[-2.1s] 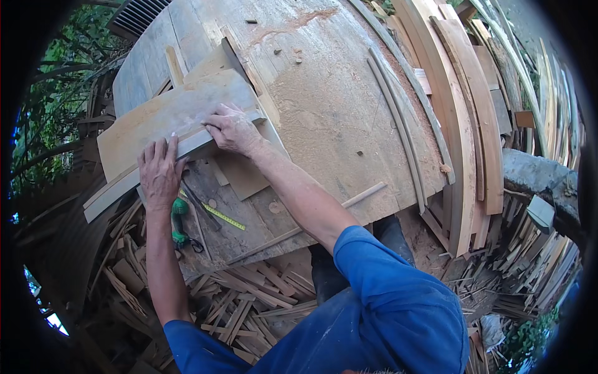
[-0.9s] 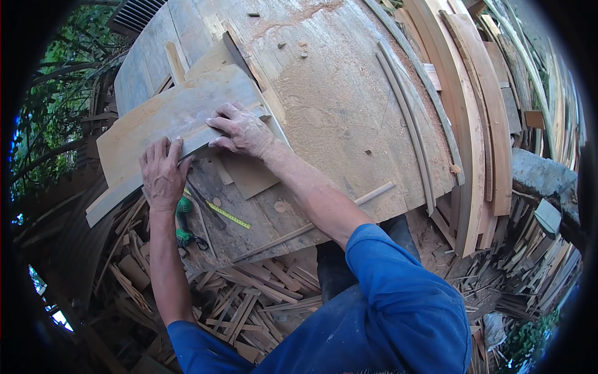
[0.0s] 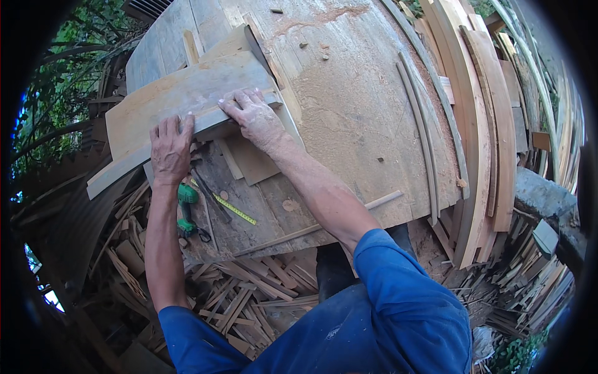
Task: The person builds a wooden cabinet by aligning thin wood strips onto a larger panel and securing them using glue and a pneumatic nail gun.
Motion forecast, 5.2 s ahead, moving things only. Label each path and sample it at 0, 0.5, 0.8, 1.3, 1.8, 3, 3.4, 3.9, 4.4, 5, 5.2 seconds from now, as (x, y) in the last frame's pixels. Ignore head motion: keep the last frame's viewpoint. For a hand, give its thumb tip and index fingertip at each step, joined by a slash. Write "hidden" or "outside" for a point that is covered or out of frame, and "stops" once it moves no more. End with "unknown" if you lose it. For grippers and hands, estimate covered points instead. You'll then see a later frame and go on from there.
wooden saw sled with fence: (187, 108) (176, 86) (169, 79) (167, 71) (166, 64) (154, 115) (158, 134) (171, 140) (154, 156) stops
thin wood strip: (178, 125) (175, 106) (171, 97) (170, 92) (170, 86) (168, 138) (171, 149) (167, 149) (302, 215) (301, 220) (301, 220)
thin wood strip: (424, 140) (424, 140) (424, 140) (424, 140) (424, 140) (424, 140) (424, 140) (424, 140) (425, 144) (272, 146) (196, 136)
left hand: (184, 137)/(189, 115) (176, 115)/(182, 96) (176, 107)/(182, 88) (175, 101)/(180, 83) unknown
right hand: (241, 121)/(222, 101) (232, 101)/(215, 84) (231, 93)/(214, 78) (224, 81)/(213, 73) (226, 80)/(210, 70) (245, 117)/(228, 106) (248, 130)/(235, 116) (260, 142)/(251, 130) (422, 166)/(431, 161) (326, 165)/(310, 148) (245, 127)/(223, 118)

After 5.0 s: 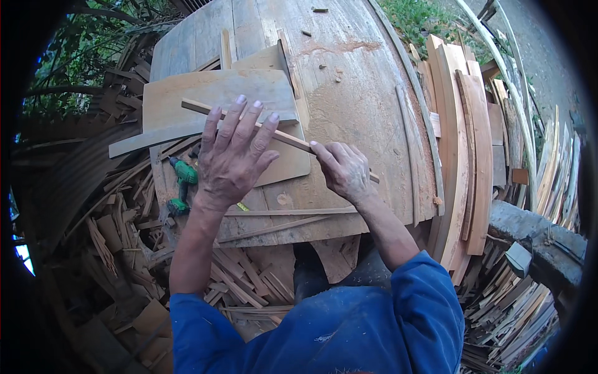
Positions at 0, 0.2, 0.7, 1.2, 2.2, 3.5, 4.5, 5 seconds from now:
wooden saw sled with fence: (206, 98) (206, 98) (228, 101) (228, 101) (220, 97) (213, 66) (214, 55) (211, 59)
thin wood strip: (283, 137) (223, 116) (213, 118) (217, 118) (218, 115) (211, 79) (214, 65) (212, 71)
left hand: (270, 146)/(271, 115) (205, 131)/(208, 117) (193, 122)/(194, 120) (205, 140)/(197, 121) (208, 136)/(209, 114) (204, 96)/(206, 77) (202, 84)/(203, 65) (203, 90)/(204, 72)
right hand: (324, 160)/(314, 142) (263, 120)/(250, 107) (240, 115)/(236, 112) (250, 130)/(254, 113) (262, 125)/(252, 110) (255, 86)/(247, 79) (249, 72)/(243, 69) (251, 79)/(243, 73)

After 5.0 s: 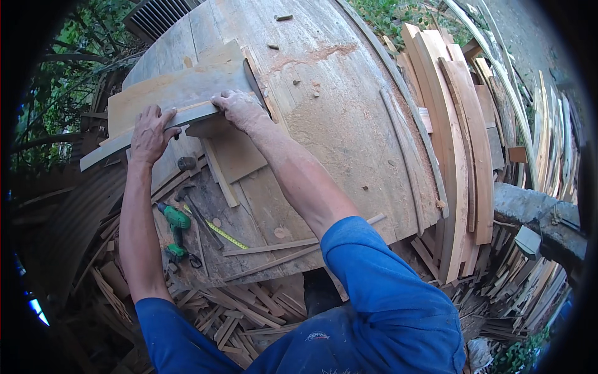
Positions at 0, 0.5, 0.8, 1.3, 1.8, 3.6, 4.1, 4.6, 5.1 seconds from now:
wooden saw sled with fence: (178, 95) (189, 140) (190, 137) (194, 142) (194, 142) (195, 136) (188, 138) (191, 136) (183, 118)
thin wood strip: (180, 109) (191, 156) (191, 157) (235, 189) (305, 227) stops
thin wood strip: (408, 159) (408, 159) (408, 159) (408, 159) (411, 144) (197, 156) (193, 157) (195, 157) (186, 135)
left hand: (175, 131)/(173, 110) (192, 177)/(181, 158) (195, 176)/(178, 160) (225, 203)/(212, 195) (293, 238)/(292, 229) (191, 180)/(183, 155) (193, 179)/(188, 153) (185, 178)/(185, 154) (176, 153)/(178, 132)
right hand: (225, 109)/(215, 103) (241, 156)/(230, 143) (244, 159)/(238, 150) (349, 165)/(359, 148) (413, 175)/(420, 173) (233, 160)/(232, 143) (242, 153)/(234, 142) (241, 156)/(234, 141) (233, 133)/(227, 121)

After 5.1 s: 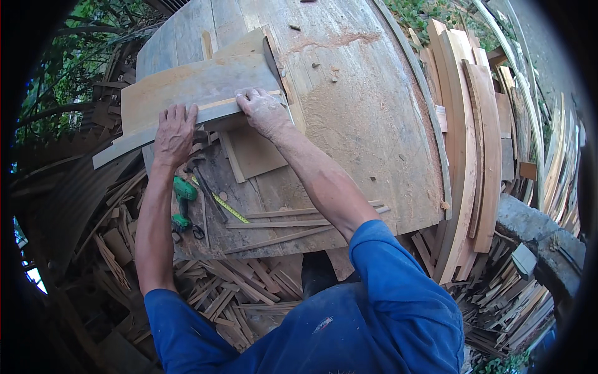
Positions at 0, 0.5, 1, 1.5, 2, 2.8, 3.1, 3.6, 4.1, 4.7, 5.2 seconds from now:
wooden saw sled with fence: (196, 92) (194, 79) (196, 71) (195, 65) (196, 70) (200, 116) (218, 112) (219, 123) (206, 136) stops
thin wood strip: (198, 108) (196, 92) (196, 86) (193, 80) (196, 82) (202, 136) (207, 125) (191, 134) (223, 219) (334, 345) outside
thin wood strips: (308, 233) (308, 233) (308, 233) (308, 233) (308, 233) (308, 233) (308, 233) (308, 233) (308, 233) (303, 223) outside
left hand: (187, 126)/(191, 106) (186, 108)/(188, 90) (186, 103)/(188, 84) (184, 96)/(187, 77) (188, 100)/(189, 81) (209, 156)/(199, 136) (217, 147)/(201, 127) (194, 147)/(178, 125) (221, 229)/(209, 229) (344, 341)/(345, 343) outside
right hand: (246, 110)/(241, 97) (243, 93)/(238, 82) (241, 87)/(236, 78) (238, 81)/(233, 73) (243, 83)/(237, 77) (255, 138)/(252, 126) (286, 186)/(286, 176) (513, 252)/(523, 265) (345, 226)/(338, 206) (376, 227)/(376, 215) outside

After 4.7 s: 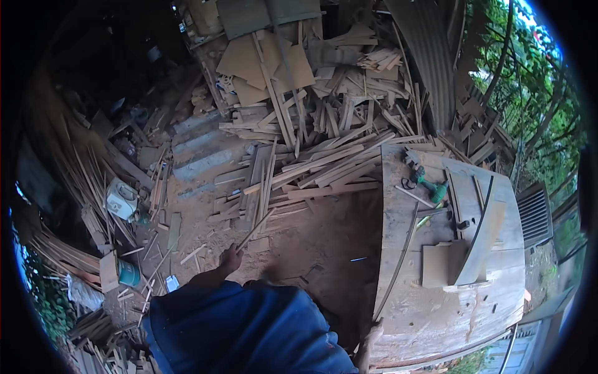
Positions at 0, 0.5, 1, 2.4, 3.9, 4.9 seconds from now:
thin wood strip: (245, 240) (192, 210) hidden hidden hidden hidden
thin wood strips: (397, 271) (206, 187) (124, 245) (149, 135) (166, 95) (175, 97)
left hand: (242, 252)/(237, 250) (191, 208)/(201, 207) (129, 242)/(131, 245) (149, 141)/(148, 141) (138, 129)/(133, 130) (149, 115)/(147, 116)
right hand: (371, 319)/(377, 320) (205, 229)/(212, 224) (144, 256)/(144, 254) (152, 162)/(154, 161) (166, 94)/(170, 94) (172, 102)/(174, 104)

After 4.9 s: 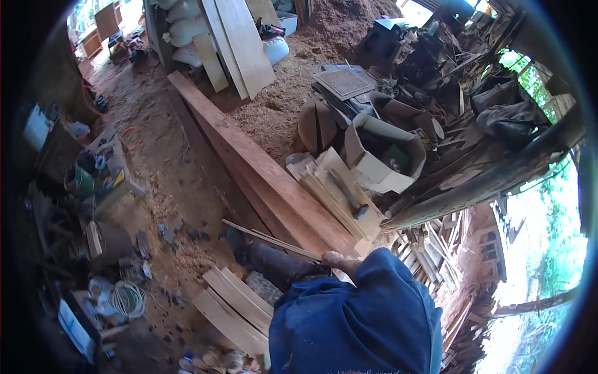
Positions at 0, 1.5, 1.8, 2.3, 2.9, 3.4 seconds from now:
thin wood strips: (278, 243) (107, 62) (109, 51) (108, 42) (97, 27) (89, 27)
left hand: (239, 320)/(225, 321) (110, 55)/(111, 54) (113, 45)/(114, 44) (111, 36)/(112, 37) (100, 22)/(101, 23) (90, 24)/(92, 24)
right hand: (318, 265)/(322, 264) (126, 73)/(130, 75) (127, 57)/(128, 62) (121, 43)/(124, 45) (108, 28)/(109, 31) (101, 26)/(102, 27)

